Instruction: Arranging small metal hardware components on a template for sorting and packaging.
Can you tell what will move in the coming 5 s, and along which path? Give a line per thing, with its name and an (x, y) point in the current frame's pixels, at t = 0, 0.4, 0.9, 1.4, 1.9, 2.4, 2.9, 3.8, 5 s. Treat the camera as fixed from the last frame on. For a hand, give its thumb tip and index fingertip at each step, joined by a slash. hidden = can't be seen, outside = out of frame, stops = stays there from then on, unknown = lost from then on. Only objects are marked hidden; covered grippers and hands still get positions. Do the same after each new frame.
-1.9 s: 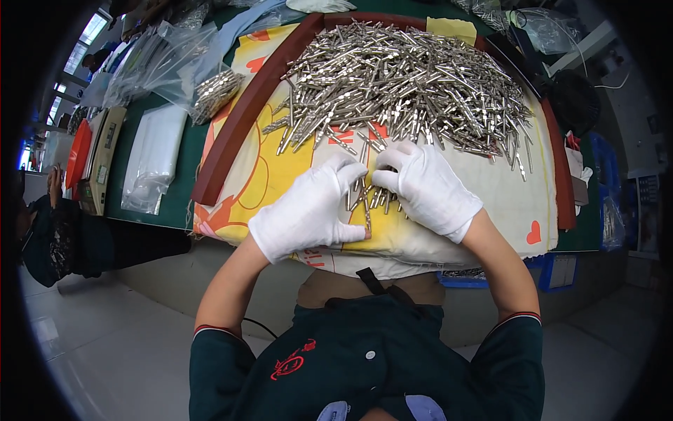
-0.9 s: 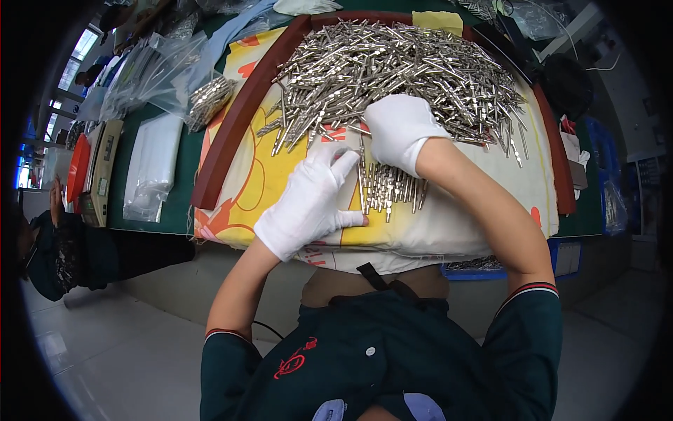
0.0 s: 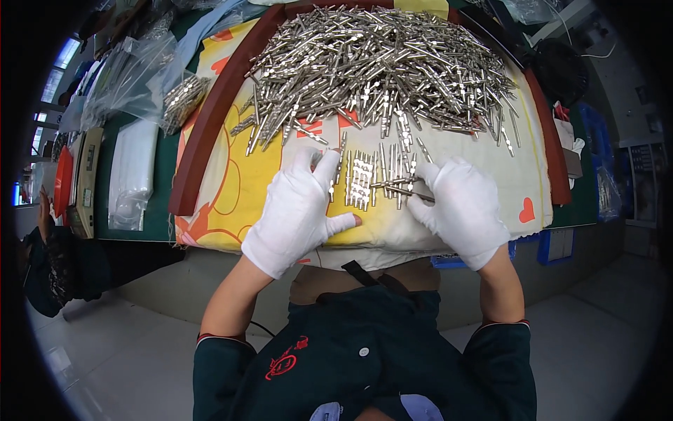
batch of silver metal pins: (368, 177) (372, 176) (378, 176) (378, 175) (398, 182) (404, 180) (402, 183) (381, 181) (381, 181)
few loose silver metal pins: (406, 191) (435, 171) hidden hidden hidden hidden hidden hidden hidden
left hand: (350, 217)/(335, 156) (353, 212)/(350, 161) (355, 216)/(352, 141) (364, 222)/(364, 150) (405, 219)/(410, 149) (407, 209)/(415, 148) (401, 224)/(403, 147) (296, 194)/(279, 168) (320, 217)/(321, 186)
right hand: (420, 187)/(429, 176) (432, 194)/(443, 201) (405, 151)/(415, 154) (414, 166)/(423, 170) (433, 197)/(446, 166) (434, 176)/(433, 152) (417, 198)/(415, 150) (425, 207)/(433, 187) (428, 211)/(418, 199)

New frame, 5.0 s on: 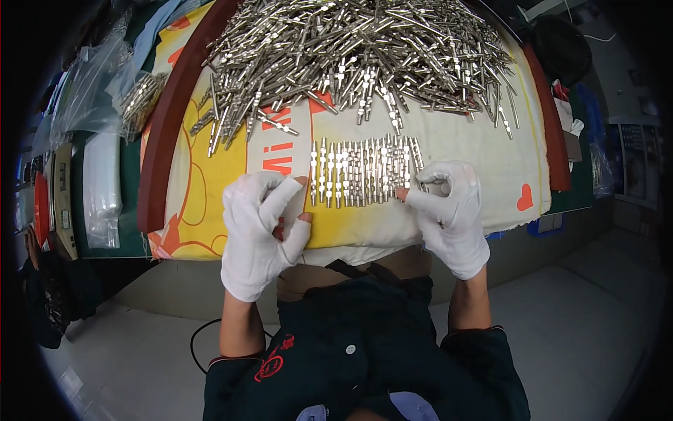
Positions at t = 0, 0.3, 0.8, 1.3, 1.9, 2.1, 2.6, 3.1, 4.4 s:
batch of silver metal pins: (365, 172) (366, 172) (364, 171) (364, 170) (361, 167) (360, 168) (359, 160) (369, 172) (386, 169)
left hand: (298, 218)/(296, 183) (298, 220)/(296, 184) (302, 217)/(294, 183) (301, 219)/(297, 184) (302, 217)/(298, 183) (302, 217)/(297, 184) (305, 217)/(298, 182) (296, 217)/(320, 183) (369, 215)/(365, 142)
right hand: (418, 203)/(408, 192) (403, 205)/(415, 198) (401, 198)/(392, 188) (383, 201)/(391, 197) (373, 213)/(369, 206) (362, 206)/(370, 204) (359, 210)/(346, 201) (390, 133)/(408, 134) (439, 189)/(448, 172)

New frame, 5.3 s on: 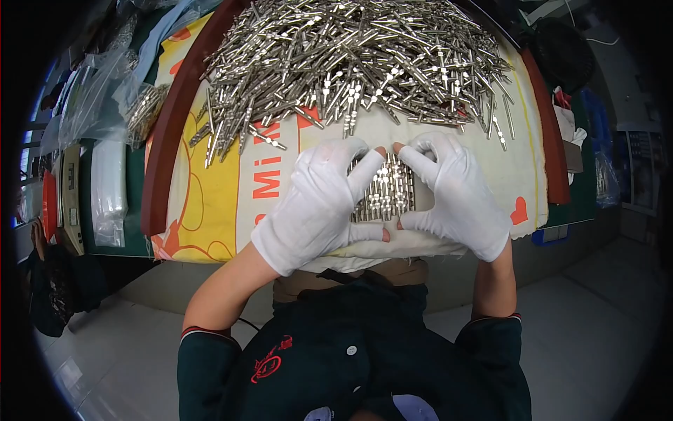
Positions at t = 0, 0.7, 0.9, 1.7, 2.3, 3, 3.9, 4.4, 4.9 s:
batch of silver metal pins: (379, 187) (356, 202) (349, 197) (355, 193) (358, 197) (360, 196) (356, 199) (353, 198) (350, 198)
left hand: (384, 238)/(377, 151) (352, 251)/(345, 164) (300, 223)/(279, 174) (284, 222)/(280, 195) (294, 232)/(279, 198) (291, 228)/(279, 196) stops
right hand: (402, 225)/(398, 156) (374, 240)/(372, 167) (374, 262)/(382, 182) (327, 288)/(319, 212) (371, 274)/(389, 206) (369, 276)/(380, 215) (391, 265)/(415, 207) (387, 270)/(408, 215) (370, 276)/(387, 219)

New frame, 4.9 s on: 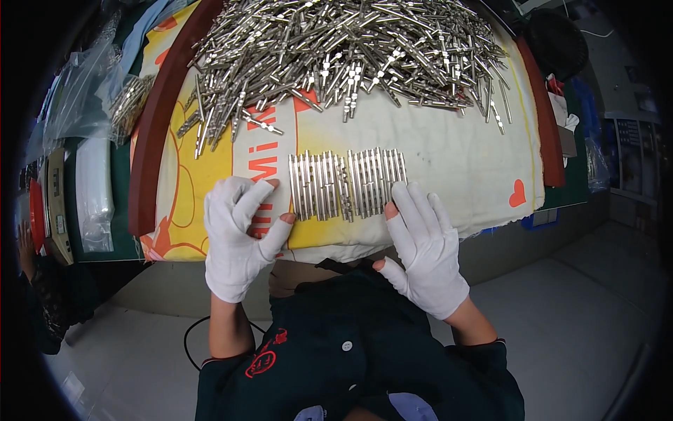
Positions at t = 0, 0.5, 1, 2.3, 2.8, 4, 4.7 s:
batch of silver metal pins: (348, 184) (347, 184) (348, 183) (368, 193) hidden (369, 183) (370, 182)
right hand: (372, 264)/(387, 204) (385, 252)/(395, 200) (487, 184)/(483, 179) (473, 178)/(470, 173) stops

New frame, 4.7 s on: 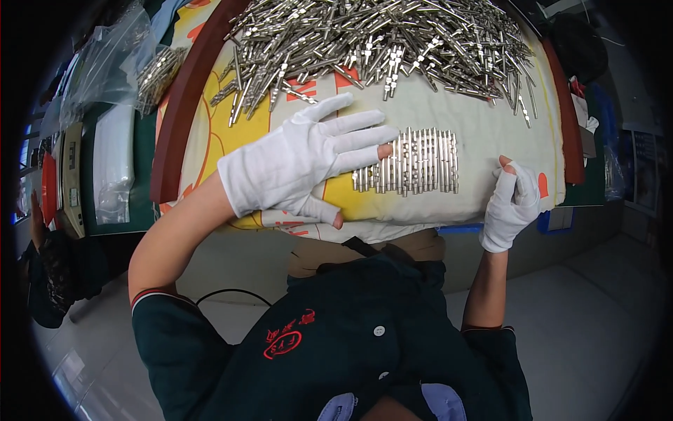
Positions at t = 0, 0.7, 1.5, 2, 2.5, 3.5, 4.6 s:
left hand: (332, 235)/(393, 146) (308, 232)/(376, 147) (302, 234)/(360, 145) (321, 229)/(347, 134) (333, 203)/(321, 123) (334, 193)/(332, 120) (339, 188)/(334, 120)

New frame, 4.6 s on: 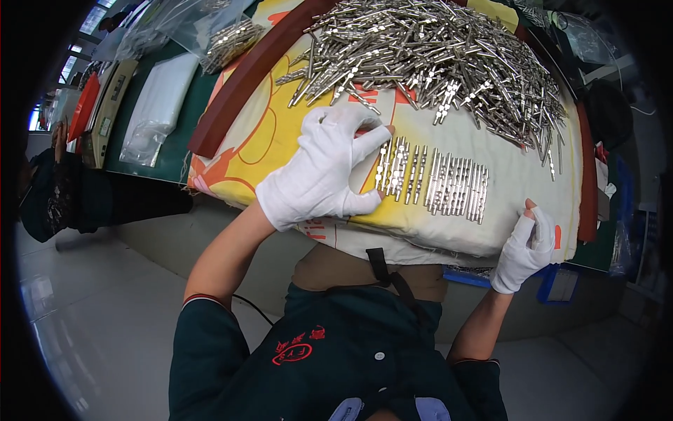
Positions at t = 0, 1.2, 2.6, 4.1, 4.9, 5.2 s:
batch of silver metal pins: (431, 179) (425, 181) (424, 182) (428, 179) (424, 172) (422, 166)
right hand: (521, 213)/(526, 201) (435, 240)/(470, 191) (470, 228)/(473, 216) (433, 219)/(437, 209) (411, 209)/(420, 206) (408, 202)/(410, 189)

